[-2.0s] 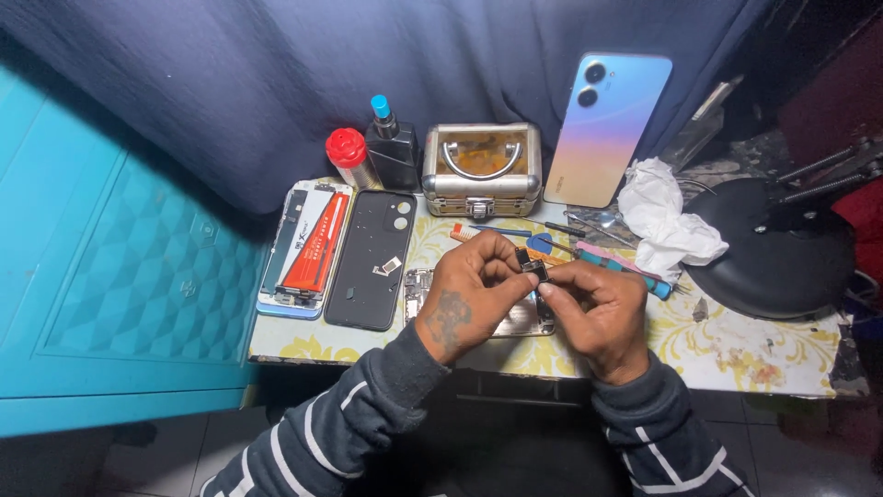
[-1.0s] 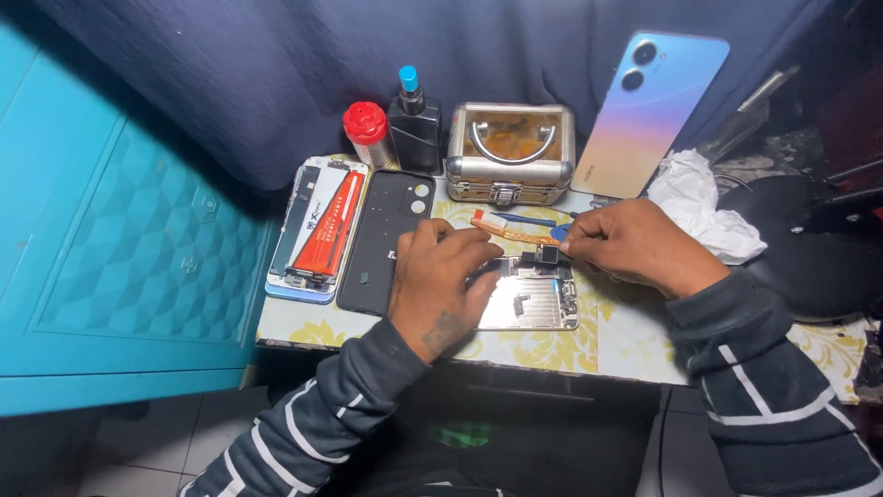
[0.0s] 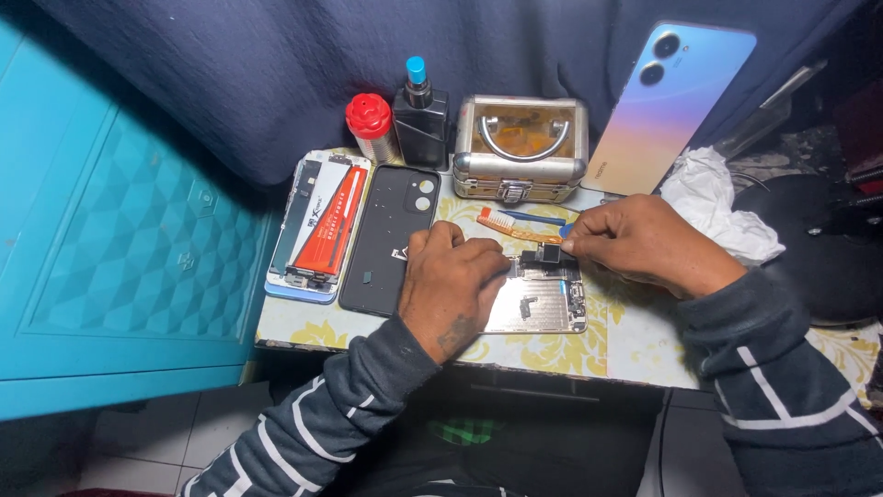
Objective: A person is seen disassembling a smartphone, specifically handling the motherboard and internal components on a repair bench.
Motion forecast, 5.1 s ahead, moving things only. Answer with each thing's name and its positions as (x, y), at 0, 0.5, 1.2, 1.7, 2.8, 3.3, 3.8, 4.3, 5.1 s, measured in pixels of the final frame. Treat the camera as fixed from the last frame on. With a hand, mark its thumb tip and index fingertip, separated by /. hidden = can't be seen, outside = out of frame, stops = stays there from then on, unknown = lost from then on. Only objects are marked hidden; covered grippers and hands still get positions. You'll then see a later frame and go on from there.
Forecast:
left hand: (503, 276)/(508, 268) (502, 276)/(512, 266) (513, 286)/(520, 281) (513, 292)/(521, 283) (507, 287)/(516, 266) (505, 282)/(516, 264) (500, 278)/(514, 273) (502, 273)/(514, 274) (501, 270)/(511, 280)
right hand: (567, 240)/(574, 256) (572, 257)/(576, 270) (576, 250)/(580, 267) (591, 251)/(585, 235) (565, 278)/(556, 264) (564, 272)/(553, 252) stops

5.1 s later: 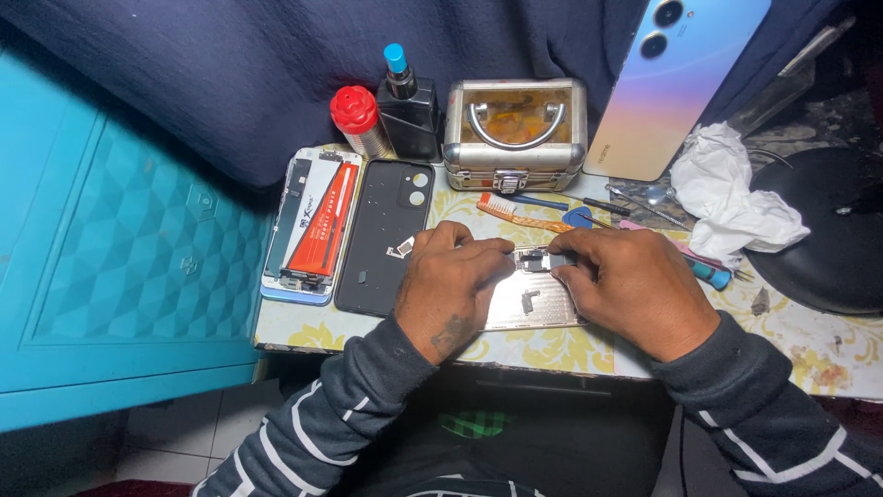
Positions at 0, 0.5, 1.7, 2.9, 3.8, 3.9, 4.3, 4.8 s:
small black phone speaker module: (537, 260) (548, 259) (554, 260) (554, 254) (546, 255) stops
left hand: (500, 267)/(510, 277) (504, 270)/(528, 271) (534, 285)/(544, 270) (541, 269)/(546, 269) (527, 256)/(529, 254) (526, 256)/(528, 255) (524, 252)/(526, 253) (531, 265)/(528, 252)
right hand: (569, 267)/(555, 244) (567, 267)/(553, 241) (595, 272)/(578, 261) (589, 264)/(580, 260) (570, 265)/(565, 256) stops

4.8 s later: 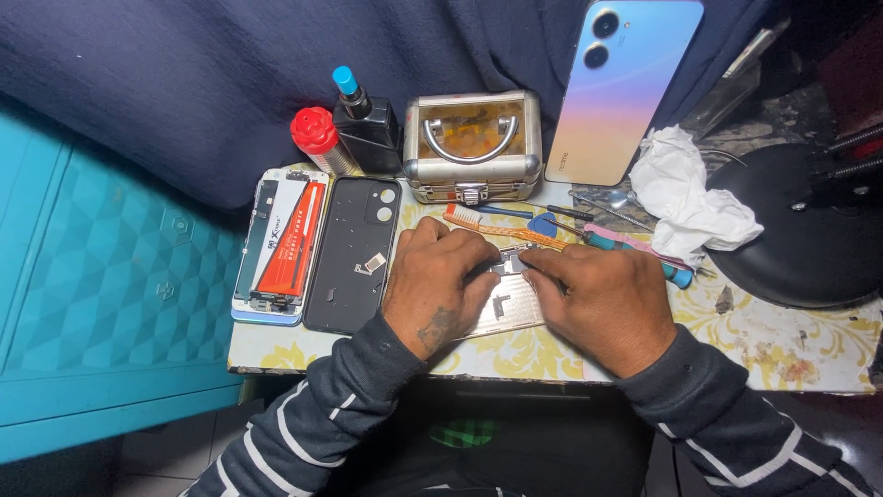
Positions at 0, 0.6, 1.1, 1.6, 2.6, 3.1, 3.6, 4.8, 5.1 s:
small black phone speaker module: (510, 262) (513, 261) (528, 256) (528, 254) (539, 290) (535, 289) (535, 289) (540, 284) (542, 284)
opened silver phone chassis: (490, 294) (490, 294) (487, 293) (486, 292) (487, 315) stops
left hand: (497, 275)/(494, 262) (501, 274)/(507, 256) (506, 282)/(516, 276) (510, 277)/(519, 271) (524, 300)/(529, 294) (517, 298)/(521, 300) (516, 299)/(521, 299) (525, 286)/(524, 290) (529, 292)/(535, 282)
right hand: (535, 267)/(527, 261) (549, 269)/(529, 264) (590, 265)/(556, 242) (574, 272)/(543, 265) (560, 298)/(554, 286) (562, 296)/(552, 291) (560, 295)/(555, 287) (563, 293)/(553, 285) (569, 288)/(553, 279)

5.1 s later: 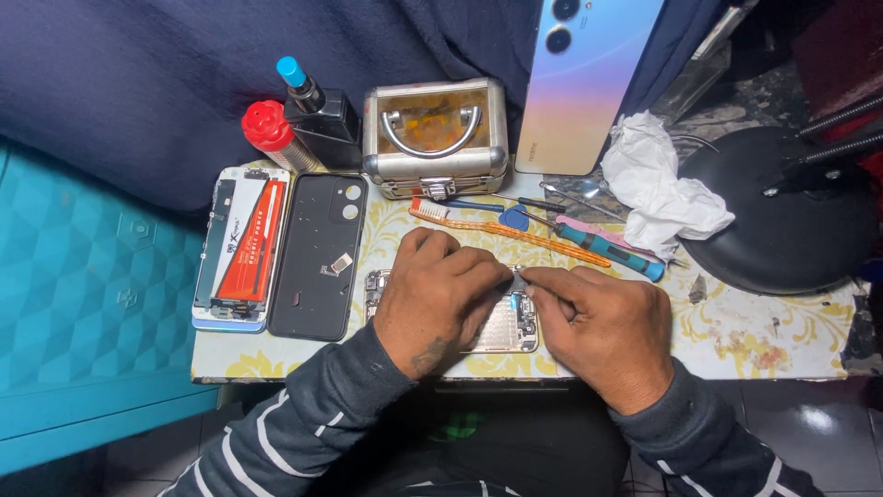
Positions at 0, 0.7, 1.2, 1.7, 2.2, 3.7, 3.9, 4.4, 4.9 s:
left hand: (501, 289)/(508, 278) (501, 290)/(500, 287) (499, 291)/(499, 288) (504, 296)/(502, 284) (507, 299)/(508, 278) (505, 281)/(498, 286) (467, 255)/(485, 240) (447, 264)/(468, 242) (454, 274)/(473, 259)
right hand: (542, 284)/(525, 275) (538, 293)/(527, 281) (566, 281)/(554, 262) (556, 282)/(549, 269) (554, 284)/(548, 269) (537, 285)/(525, 293) (550, 274)/(539, 287) (550, 260)/(542, 274) (541, 272)/(532, 283)

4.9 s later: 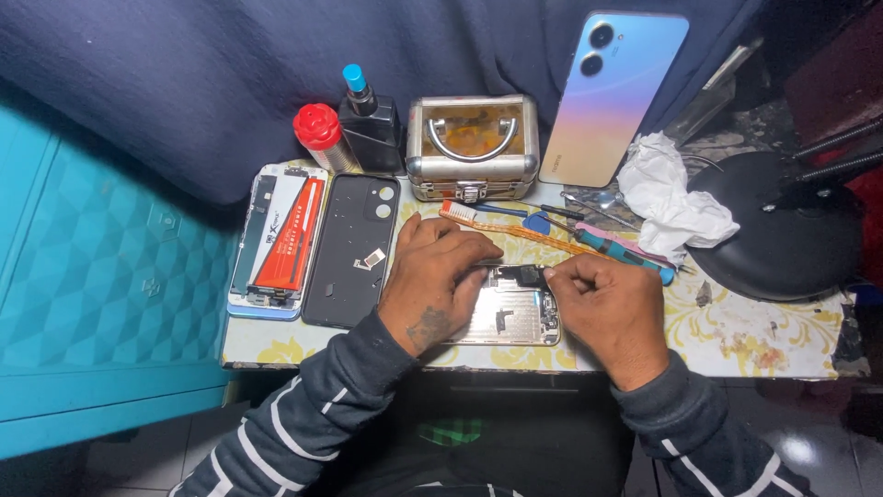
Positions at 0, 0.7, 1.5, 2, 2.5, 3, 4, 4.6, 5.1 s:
left hand: (482, 271)/(499, 258) (486, 275)/(498, 265) (489, 285)/(497, 262) (490, 284)/(498, 267) (513, 302)/(522, 271) (527, 315)/(531, 271) (490, 287)/(507, 273) (498, 290)/(503, 267) (504, 291)/(510, 269)
right hand: (561, 273)/(553, 282) (559, 273)/(552, 285) (551, 280)/(540, 261) (552, 275)/(529, 267) (578, 269)/(554, 258) (588, 290)/(548, 278) (552, 276)/(528, 272) stops

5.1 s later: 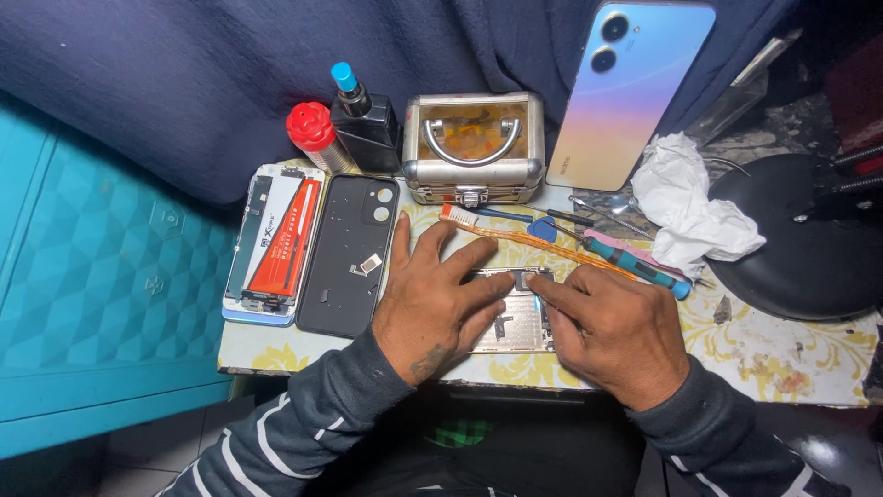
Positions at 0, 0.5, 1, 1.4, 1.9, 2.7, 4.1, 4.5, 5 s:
small black phone speaker module: (523, 280) (521, 280) (518, 276) (517, 276) (509, 277) (508, 278) hidden hidden (502, 280)
left hand: (503, 302)/(510, 280) (499, 305)/(507, 280) (498, 304)/(508, 278) (496, 303)/(509, 276) (469, 294)/(482, 270) (483, 302)/(492, 284) (447, 314)/(500, 274) (456, 305)/(496, 280) (443, 305)/(479, 282)
right hand: (553, 294)/(530, 283) (552, 291)/(530, 285) (528, 294)/(518, 282) (535, 288)/(512, 280) (545, 291)/(514, 281) (530, 287)/(512, 282) (541, 294)/(507, 280) (539, 292)/(507, 281) (536, 287)/(511, 280)

